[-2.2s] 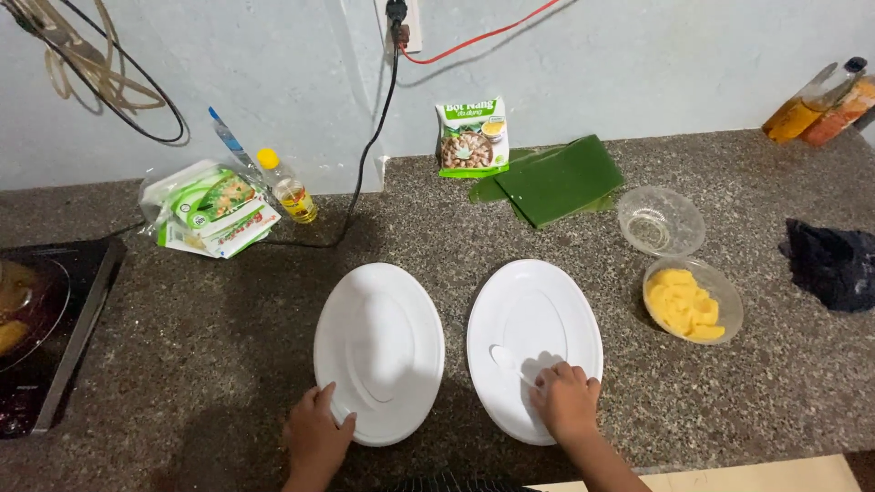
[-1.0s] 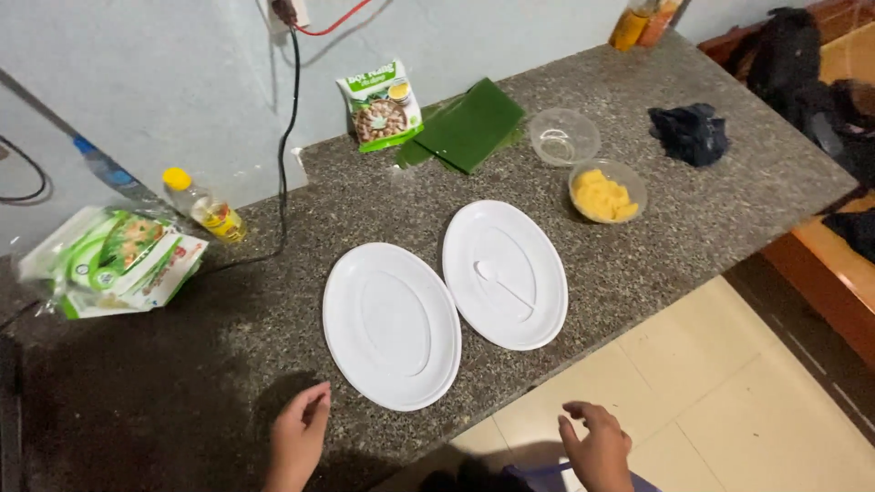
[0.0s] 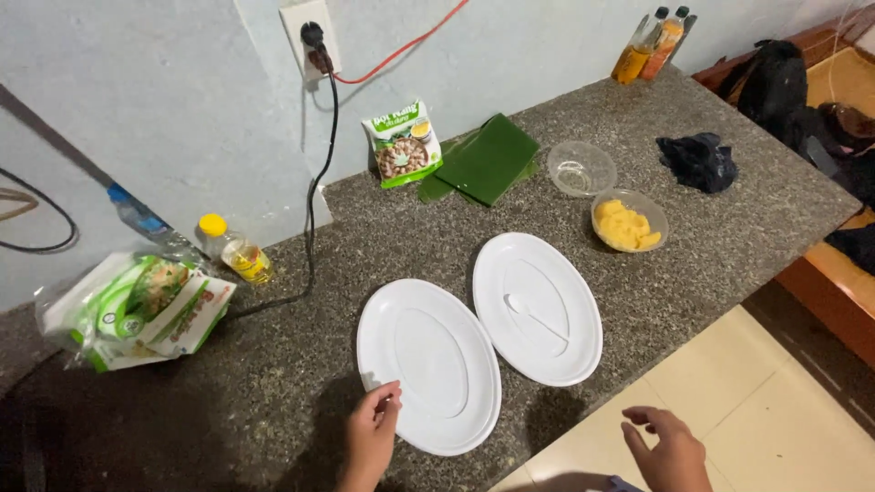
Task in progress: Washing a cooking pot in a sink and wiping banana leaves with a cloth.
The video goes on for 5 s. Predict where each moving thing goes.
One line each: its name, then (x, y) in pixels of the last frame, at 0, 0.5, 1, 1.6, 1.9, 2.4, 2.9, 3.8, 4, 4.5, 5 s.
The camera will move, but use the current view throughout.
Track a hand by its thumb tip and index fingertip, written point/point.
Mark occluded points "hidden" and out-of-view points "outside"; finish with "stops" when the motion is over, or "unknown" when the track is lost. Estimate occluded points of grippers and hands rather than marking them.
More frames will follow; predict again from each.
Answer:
banana leaf piece: hidden hidden hidden hidden hidden hidden (453, 175) (465, 169) (467, 156) (503, 196) (531, 292)
long banana leaf piece: (488, 160) (488, 160) (488, 160) (488, 160) (488, 160) (488, 160) (495, 150) (504, 131) (504, 128) (497, 161) (497, 161)
left hand: (392, 400)/(397, 386) (350, 437)/(350, 427) (472, 418)/(459, 405) (514, 374)/(504, 368) (469, 378)/(463, 370) (479, 341)/(472, 339) unknown
right hand: (625, 427)/(625, 416) (588, 365)/(588, 355) (629, 301)/(624, 295) (619, 306)/(613, 305) (582, 300)/(577, 296) (518, 220)/(519, 200) (496, 175)/(495, 173) (537, 119)/(538, 119) (538, 114)/(539, 115) (559, 153)/(541, 158) (580, 268)/(578, 271)

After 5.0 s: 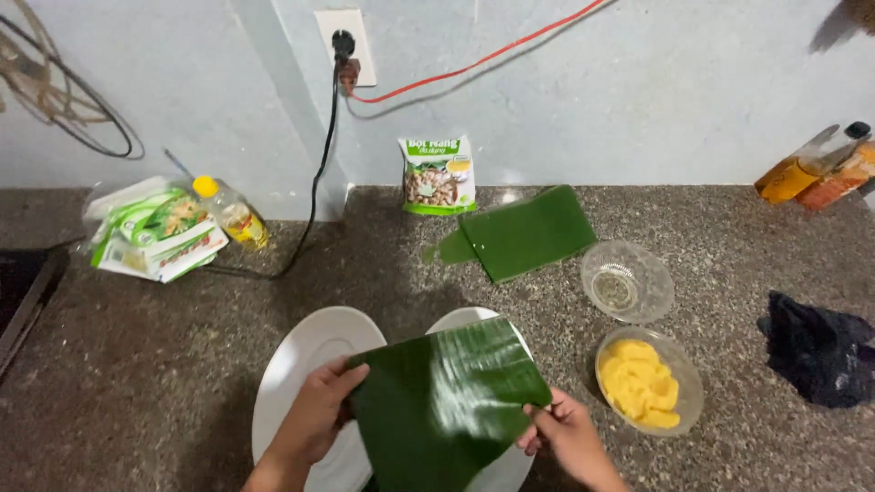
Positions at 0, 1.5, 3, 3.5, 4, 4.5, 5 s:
white plastic spoon: hidden (593, 430) (578, 448) stops
banana leaf piece: (448, 403) (420, 398) (422, 413) (432, 428) (478, 420) (488, 403) (464, 434)
dark cloth: (819, 350) (819, 350) (799, 341) (773, 349) (814, 331) (453, 400) (453, 378)
left hand: (364, 364)/(376, 358) (443, 479)/(455, 463) (451, 487)/(439, 462) outside outside/(454, 475) outside/(435, 464) outside/(441, 450)
right hand: (527, 407)/(524, 409) (593, 466)/(608, 472) (839, 390)/(874, 318) (819, 364)/(815, 320) (796, 404)/(832, 335) (452, 453)/(439, 410) (461, 427)/(453, 387)

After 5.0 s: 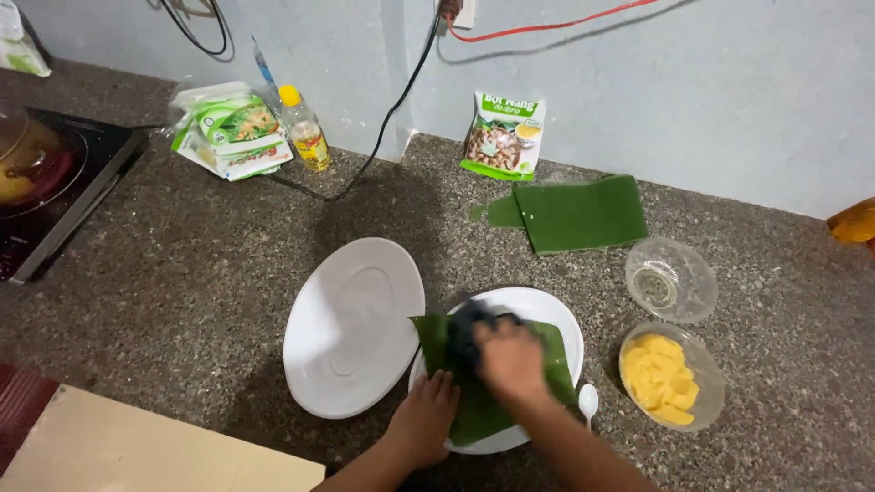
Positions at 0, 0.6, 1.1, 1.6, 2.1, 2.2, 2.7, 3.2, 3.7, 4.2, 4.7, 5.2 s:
banana leaf piece: (481, 383) (483, 382) (481, 374) (482, 366) (473, 343) (472, 342) (463, 341) (476, 354) (468, 361) (484, 386) (485, 383) (486, 391)
dark cloth: (479, 333) (473, 338) (510, 307) (541, 304) (482, 364) (486, 361) (469, 374) (544, 274) (470, 327) (560, 295) (626, 341) (687, 399)
left hand: (447, 454)/(458, 391) (445, 456)/(458, 393) (452, 454)/(462, 392) (452, 456)/(458, 387) (454, 457)/(448, 403) (449, 455)/(454, 393) (450, 453)/(445, 405) (446, 454)/(459, 389) (444, 455)/(458, 390) (424, 446)/(443, 402) (474, 389)/(460, 385) (506, 369)/(545, 337)
right hand: (484, 372)/(485, 335) (484, 361)/(481, 342) (513, 340)/(510, 313) (543, 326)/(552, 292) (485, 401)/(477, 358) (494, 386)/(486, 353) (475, 374)/(469, 359) (536, 297)/(564, 263) (488, 353)/(483, 318) (568, 307)/(586, 275) (623, 357)/(647, 322) (669, 414)/(697, 384)

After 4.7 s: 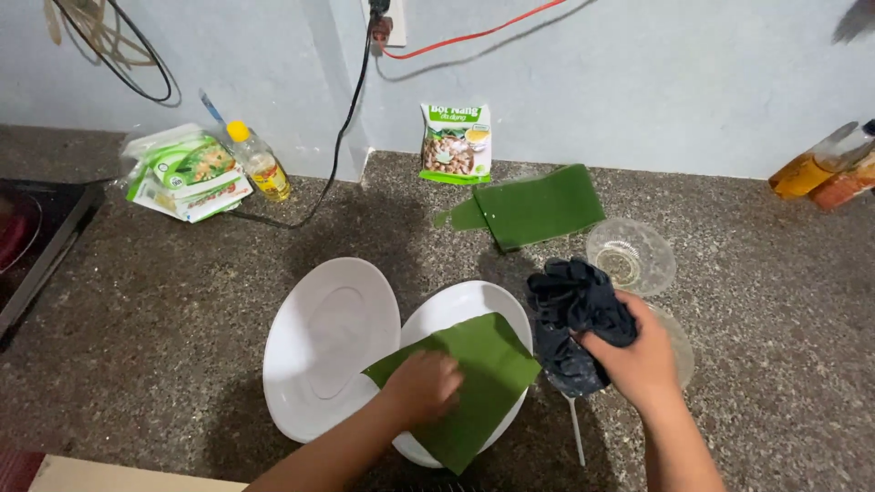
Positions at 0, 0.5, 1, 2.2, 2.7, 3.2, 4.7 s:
banana leaf piece: (465, 385) (469, 394) (465, 395) (435, 390) (452, 359) (444, 377) (452, 369)
dark cloth: (577, 321) (633, 369) (645, 362) (488, 340) (458, 371) (487, 323) (460, 351)
left hand: (455, 393)/(440, 391) (485, 369)/(518, 331) (493, 340)/(496, 336) (426, 449)/(420, 457) (434, 443)/(431, 430) (431, 450)/(439, 420) (433, 440)/(443, 417)
right hand: (581, 337)/(600, 300) (632, 384)/(654, 352) (643, 382)/(668, 348) (502, 370)/(497, 319) (452, 429)/(431, 387) (483, 345)/(468, 332) (475, 375)/(463, 360)

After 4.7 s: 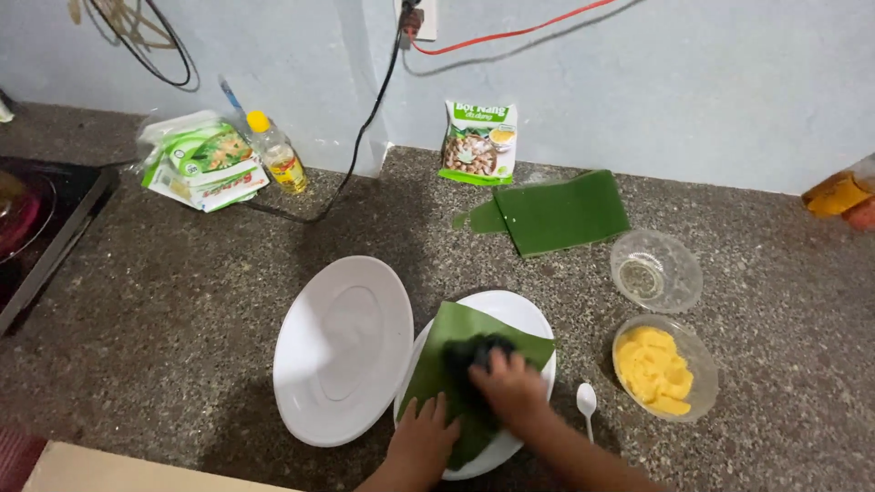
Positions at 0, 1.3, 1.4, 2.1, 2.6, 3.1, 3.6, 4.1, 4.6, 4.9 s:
banana leaf piece: (468, 376) (450, 369) (450, 368) (448, 380) (458, 383) (454, 382) (469, 389) (472, 403) (473, 401) (471, 383)
dark cloth: (477, 358) (622, 320) (630, 317) (469, 371) (500, 330) (468, 359) (469, 365) (499, 312) (504, 311) (505, 303)
left hand: (447, 448)/(457, 423) (379, 372)/(393, 375) (377, 383)/(388, 393) (437, 439)/(432, 435) (448, 436)/(451, 412) (445, 443)/(445, 422) (454, 458)/(471, 431) (457, 460)/(471, 431) (456, 458)/(471, 431) (461, 449)/(468, 413)
right hand: (491, 383)/(480, 367) (624, 356)/(651, 307) (630, 352)/(658, 303) (481, 419)/(458, 372) (511, 354)/(499, 337) (476, 386)/(466, 370) (477, 391)/(465, 378) (506, 338)/(488, 324) (509, 329)/(500, 321) (511, 332)/(512, 290)

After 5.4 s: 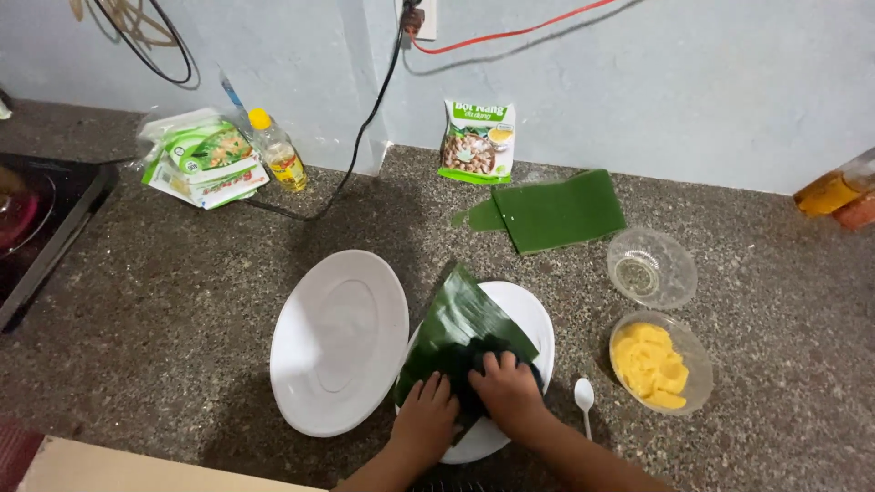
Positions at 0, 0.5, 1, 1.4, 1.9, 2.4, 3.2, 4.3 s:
banana leaf piece: (461, 348) (459, 348) (459, 366) (466, 370) (439, 354) (448, 390) stops
dark cloth: (495, 366) (483, 363) (518, 329) (546, 345) (557, 340) (537, 346) (494, 340) (476, 309)
left hand: (461, 430)/(457, 394) (459, 429)/(455, 394) (481, 431)/(466, 399) (449, 455)/(444, 410) (497, 434)/(476, 384) (472, 447)/(455, 391) (451, 434)/(444, 386) (455, 433)/(447, 384)
right hand: (487, 377)/(486, 378) (484, 386)/(481, 381) (528, 352)/(527, 312) (548, 355)/(559, 315) (561, 348)/(577, 310) (541, 360)/(547, 317) (487, 364)/(479, 353) (489, 326)/(473, 320)

